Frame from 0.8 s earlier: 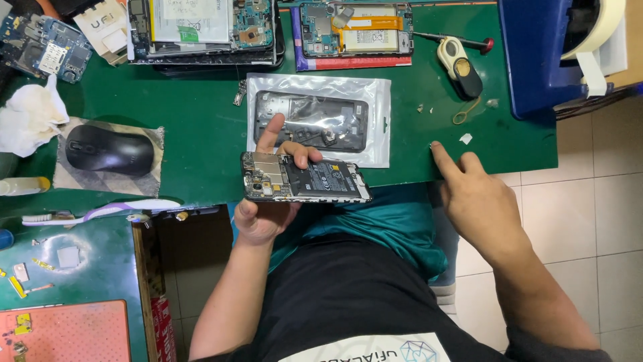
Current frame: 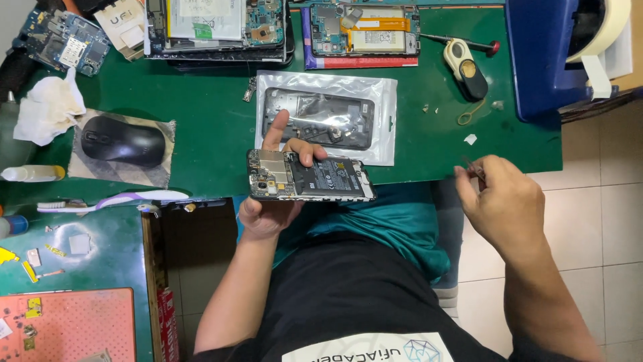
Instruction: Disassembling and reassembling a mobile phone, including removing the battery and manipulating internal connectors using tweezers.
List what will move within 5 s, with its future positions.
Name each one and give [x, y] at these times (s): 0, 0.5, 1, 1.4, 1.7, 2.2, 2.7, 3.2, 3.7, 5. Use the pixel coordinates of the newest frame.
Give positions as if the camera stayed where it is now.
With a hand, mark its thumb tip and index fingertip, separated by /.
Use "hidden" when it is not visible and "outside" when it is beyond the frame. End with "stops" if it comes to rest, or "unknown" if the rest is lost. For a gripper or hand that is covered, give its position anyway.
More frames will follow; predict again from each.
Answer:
opened black smartphone: [309, 178] [308, 192] [331, 201] [339, 200] [342, 209] [342, 213] [344, 213] stops
metal tweezers with red grip: [476, 179] [471, 179] [441, 199] [450, 205] [428, 246] [408, 244] [414, 242] [417, 242] [417, 237] [419, 234]
left hand: [256, 202]/[285, 115] [243, 217]/[286, 120] [281, 239]/[304, 141] [276, 206]/[318, 123] [284, 220]/[334, 134] [292, 242]/[328, 139] [298, 249]/[326, 142] [300, 258]/[326, 146] [305, 267]/[332, 152] [313, 270]/[337, 159]
right hand: [462, 171]/[477, 179] [469, 168]/[470, 139] [416, 214]/[437, 176] [445, 205]/[433, 161] [418, 255]/[415, 235] [395, 250]/[389, 235] [397, 247]/[390, 236] [399, 243]/[391, 235] [403, 240]/[391, 234] [403, 237]/[394, 231]

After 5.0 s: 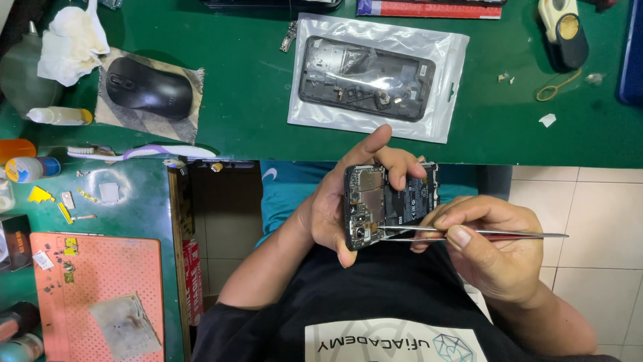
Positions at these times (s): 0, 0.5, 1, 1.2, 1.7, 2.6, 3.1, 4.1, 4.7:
opened black smartphone: [390, 202] [390, 203] [391, 203] [392, 203] [393, 204] [391, 203] [390, 204] [404, 104] [400, 107]
metal tweezers with red grip: [473, 234] [471, 234] [473, 235] [474, 234] [476, 235] [474, 234] [473, 235] [519, 127] [511, 122]
left hand: [342, 259]/[386, 133] [342, 262]/[390, 143] [343, 263]/[396, 164] [343, 264]/[396, 164] [345, 266]/[396, 166] [344, 267]/[394, 165] [343, 265]/[392, 168] [363, 111]/[356, 94] [361, 107]/[352, 102]
right hand: [453, 235]/[442, 225] [452, 235]/[440, 225] [452, 235]/[440, 225] [452, 234]/[442, 225] [453, 236]/[443, 227] [452, 235]/[441, 226] [452, 236]/[440, 226] [470, 131]/[499, 115] [480, 124]/[495, 110]

